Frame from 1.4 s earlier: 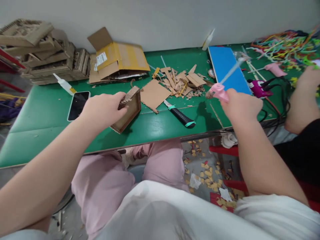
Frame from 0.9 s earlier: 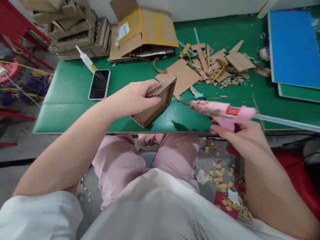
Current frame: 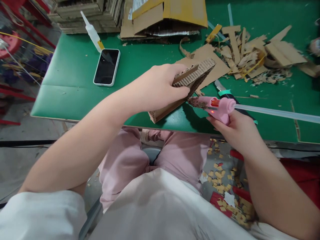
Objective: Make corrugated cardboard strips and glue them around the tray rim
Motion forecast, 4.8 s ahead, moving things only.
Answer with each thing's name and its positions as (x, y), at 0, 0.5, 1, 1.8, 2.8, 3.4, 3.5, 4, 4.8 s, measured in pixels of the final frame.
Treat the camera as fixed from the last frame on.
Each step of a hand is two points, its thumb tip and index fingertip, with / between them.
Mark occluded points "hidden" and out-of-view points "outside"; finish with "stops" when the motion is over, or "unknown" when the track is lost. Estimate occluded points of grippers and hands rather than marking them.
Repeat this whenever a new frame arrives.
pink hot glue gun: (215, 107) (216, 107) (215, 107) (212, 111) (202, 118) (185, 128) stops
right hand: (208, 119)/(214, 121) (208, 119)/(209, 118) (208, 118)/(214, 121) (206, 122)/(215, 127) (197, 127)/(202, 131) (182, 135)/(188, 140) (182, 137)/(189, 143) stops

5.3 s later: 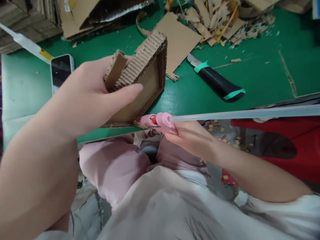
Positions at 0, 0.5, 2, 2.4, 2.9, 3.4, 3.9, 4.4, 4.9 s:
square cardboard tray: (138, 87) (140, 82) (137, 80) (133, 79) stops
pink hot glue gun: (159, 123) (163, 124) (190, 107) (191, 107) (186, 109) (187, 110) (184, 108) stops
corrugated cardboard strip: (115, 70) (111, 72) (134, 72) (135, 73) (136, 74) (138, 75) (135, 74) (137, 75) (134, 73)
left hand: (138, 86)/(135, 83) (137, 88)/(142, 76) (139, 90)/(134, 97) (138, 90)/(131, 98) (138, 91)/(139, 94) (139, 92)/(140, 96) (138, 91)/(137, 97) stops
right hand: (165, 130)/(158, 132) (169, 131)/(169, 135) (192, 116)/(195, 112) (192, 114)/(197, 107) (187, 112)/(196, 109) (188, 114)/(195, 109) (186, 112)/(196, 110) (184, 117)/(187, 105) (186, 114)/(191, 110)

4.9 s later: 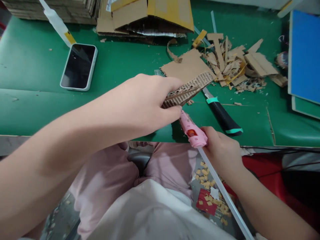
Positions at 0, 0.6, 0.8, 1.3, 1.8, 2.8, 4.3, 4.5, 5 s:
square cardboard tray: (178, 97) (177, 97) (177, 96) (177, 97) (177, 97) (177, 97) (177, 98) (170, 98) (147, 108)
pink hot glue gun: (193, 131) (193, 132) (192, 131) (193, 134) (182, 147) (175, 153) (202, 137) (204, 132) (225, 119)
corrugated cardboard strip: (180, 93) (180, 93) (180, 93) (181, 92) (181, 92) (182, 92) (182, 89) (174, 83) (119, 89)
left hand: (177, 109)/(171, 113) (176, 109)/(169, 112) (178, 108)/(169, 110) (174, 108)/(169, 114) (175, 107)/(166, 112) (175, 108)/(166, 111) (174, 107)/(165, 111) (172, 100)/(161, 106) (140, 93)/(139, 89)
right hand: (196, 137)/(200, 133) (195, 138)/(199, 134) (195, 137)/(199, 133) (194, 141)/(195, 134) (180, 153)/(182, 150) (173, 157)/(174, 156) (190, 144)/(192, 145) (191, 140)/(193, 137) (204, 128)/(204, 127)

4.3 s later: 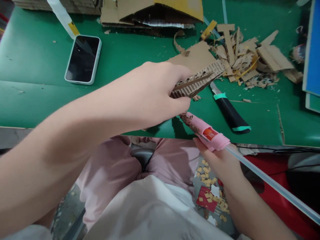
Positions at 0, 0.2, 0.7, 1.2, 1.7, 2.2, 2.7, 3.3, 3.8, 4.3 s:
square cardboard tray: (185, 91) (178, 90) (153, 102) (162, 118) (168, 118) (184, 122) (190, 121) stops
pink hot glue gun: (207, 134) (210, 128) (234, 115) (223, 109) (214, 107) (224, 106) (245, 120) (236, 115) (233, 115) (233, 116)
corrugated cardboard strip: (191, 81) (183, 75) (124, 81) (137, 101) (146, 115) (168, 133) (154, 141) stops
left hand: (181, 100)/(172, 104) (180, 93)/(168, 99) (146, 86)/(145, 82) (137, 117)/(132, 103) (144, 115)/(143, 87) (169, 132)/(169, 116) (160, 142)/(175, 131) (158, 141)/(174, 132) stops
right hand: (195, 141)/(197, 141) (197, 136)/(198, 134) (211, 124)/(211, 123) (207, 121)/(210, 127) (206, 118)/(199, 112) (211, 117)/(206, 112) (222, 125)/(222, 127) (220, 121)/(224, 118) (218, 122)/(223, 119) (218, 122)/(219, 120)

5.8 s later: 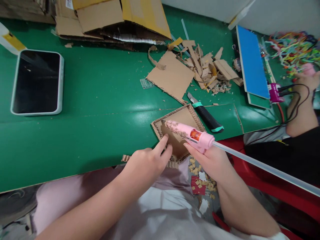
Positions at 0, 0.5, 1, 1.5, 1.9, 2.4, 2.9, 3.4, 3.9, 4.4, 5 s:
pink hot glue gun: (193, 136) (187, 135) (189, 134) (191, 135) (197, 132) (212, 125) (225, 120) (233, 117) (227, 118) (222, 122) (208, 128)
right hand: (185, 145)/(181, 139) (180, 144)/(177, 137) (181, 144)/(177, 137) (182, 144)/(179, 142) (185, 142)/(182, 138) (195, 136)/(192, 134) (204, 130)/(200, 131) (206, 127)/(204, 129) (205, 127)/(202, 127) (202, 131)/(197, 131) (191, 138)/(188, 135)

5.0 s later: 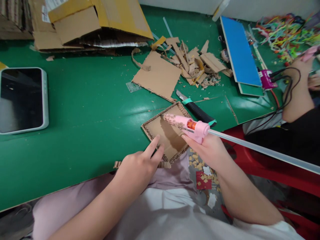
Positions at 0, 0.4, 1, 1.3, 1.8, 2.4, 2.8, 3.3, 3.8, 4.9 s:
square cardboard tray: (170, 132) (170, 132) (159, 134) (154, 133) stops
pink hot glue gun: (190, 127) (208, 124) (281, 109) (285, 108) (251, 102) (235, 103) stops
corrugated cardboard strip: (142, 165) (141, 164) (133, 156) (122, 153) (100, 97) (103, 87) (125, 91) (142, 114) (141, 106) (142, 72)
left hand: (148, 159)/(161, 147) (145, 160)/(159, 147) (126, 155)/(139, 143) (122, 151)/(131, 141) (113, 84)/(122, 78) (105, 92)/(110, 85) (122, 103)/(124, 97) (138, 117)/(139, 114) (118, 111)/(124, 105) (123, 108)/(131, 103)
right hand: (182, 136)/(181, 133) (194, 132)/(192, 128) (229, 119)/(229, 111) (244, 114)/(239, 116) (233, 107)/(231, 113) (233, 117)/(233, 112) (234, 118)/(240, 111) (157, 110)/(151, 104) (158, 99)/(156, 97) (171, 93)/(171, 75)

